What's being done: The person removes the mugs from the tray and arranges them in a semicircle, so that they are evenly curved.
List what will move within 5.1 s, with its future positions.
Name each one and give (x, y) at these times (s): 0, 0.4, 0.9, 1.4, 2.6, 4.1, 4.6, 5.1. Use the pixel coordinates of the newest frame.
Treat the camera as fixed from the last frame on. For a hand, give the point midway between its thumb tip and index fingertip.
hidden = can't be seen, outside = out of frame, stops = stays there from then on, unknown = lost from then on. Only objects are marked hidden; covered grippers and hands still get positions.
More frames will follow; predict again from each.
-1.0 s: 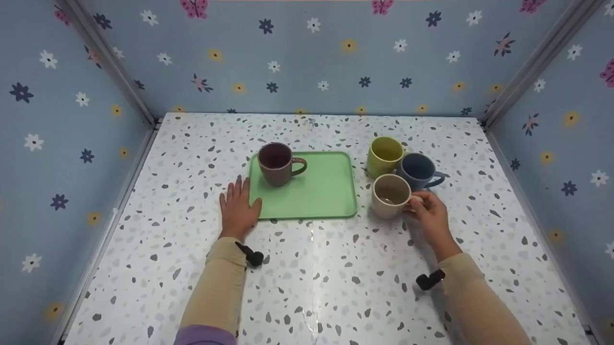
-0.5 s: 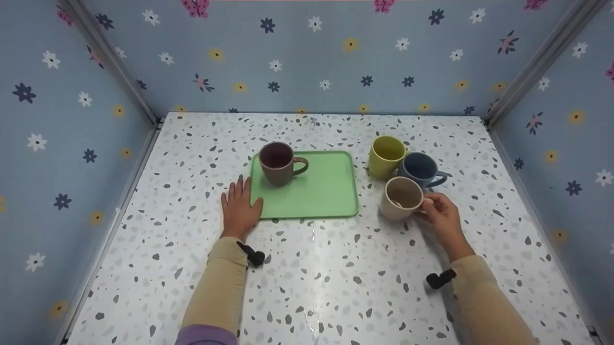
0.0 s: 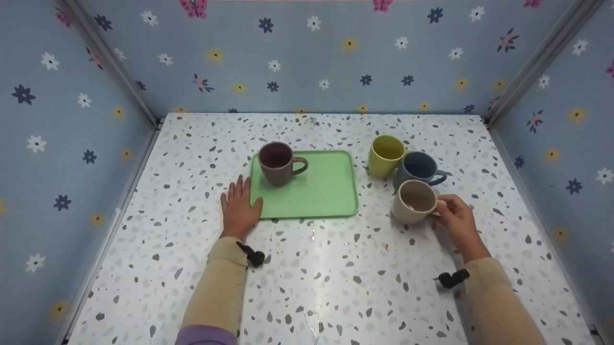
dark mauve mug: (276, 163) (276, 163) (276, 163) (276, 163) (276, 163) (277, 163) (278, 164) (290, 167)
right hand: (427, 196) (431, 195) (437, 189) (446, 172) (346, 135) (285, 153) (288, 157) (301, 161)

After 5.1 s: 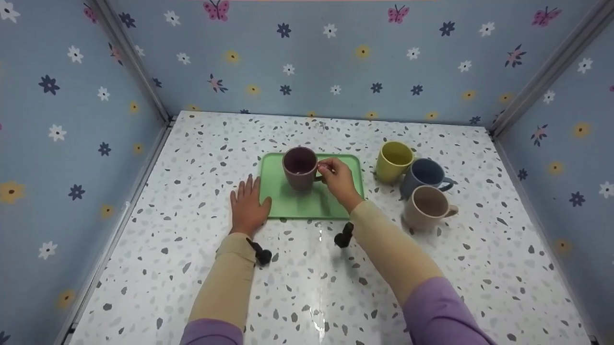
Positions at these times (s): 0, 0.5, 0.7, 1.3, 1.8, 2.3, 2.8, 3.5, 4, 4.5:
dark mauve mug: (300, 168) (316, 176) (324, 180) (345, 189) (363, 192) (376, 202) (383, 210) (393, 213) stops
right hand: (312, 162) (328, 169) (337, 173) (359, 184) (377, 192) (389, 204) (397, 212) (405, 217) (406, 217) (419, 220)

